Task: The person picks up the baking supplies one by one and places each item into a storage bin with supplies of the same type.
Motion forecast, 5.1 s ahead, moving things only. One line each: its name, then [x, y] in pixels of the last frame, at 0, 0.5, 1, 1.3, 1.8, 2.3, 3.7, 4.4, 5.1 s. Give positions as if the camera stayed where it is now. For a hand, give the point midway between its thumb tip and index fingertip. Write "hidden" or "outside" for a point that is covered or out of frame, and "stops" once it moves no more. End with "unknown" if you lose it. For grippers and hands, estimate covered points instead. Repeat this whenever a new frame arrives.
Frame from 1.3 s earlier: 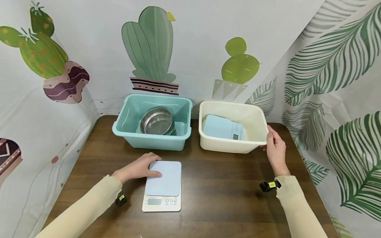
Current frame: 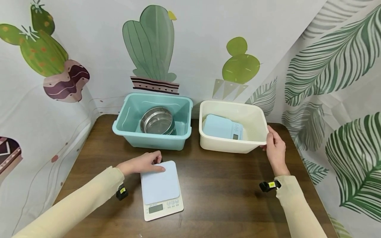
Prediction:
white kitchen scale with pale lavender platform: [162, 190] [160, 193] [161, 194] [161, 195] [161, 195] [159, 197] [169, 195] [179, 183] [197, 163]
left hand: [162, 167] [161, 167] [158, 167] [159, 171] [158, 173] [155, 175] [157, 174] [163, 168] [176, 143]

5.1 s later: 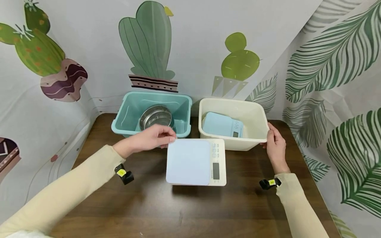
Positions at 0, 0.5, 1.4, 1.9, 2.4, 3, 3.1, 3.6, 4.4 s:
white kitchen scale with pale lavender platform: [196, 161] [211, 127] [233, 110] [227, 120] [226, 123] [225, 124] stops
left hand: [175, 141] [189, 109] [216, 93] [216, 102] [215, 106] [210, 109] [209, 108] [208, 105] unknown

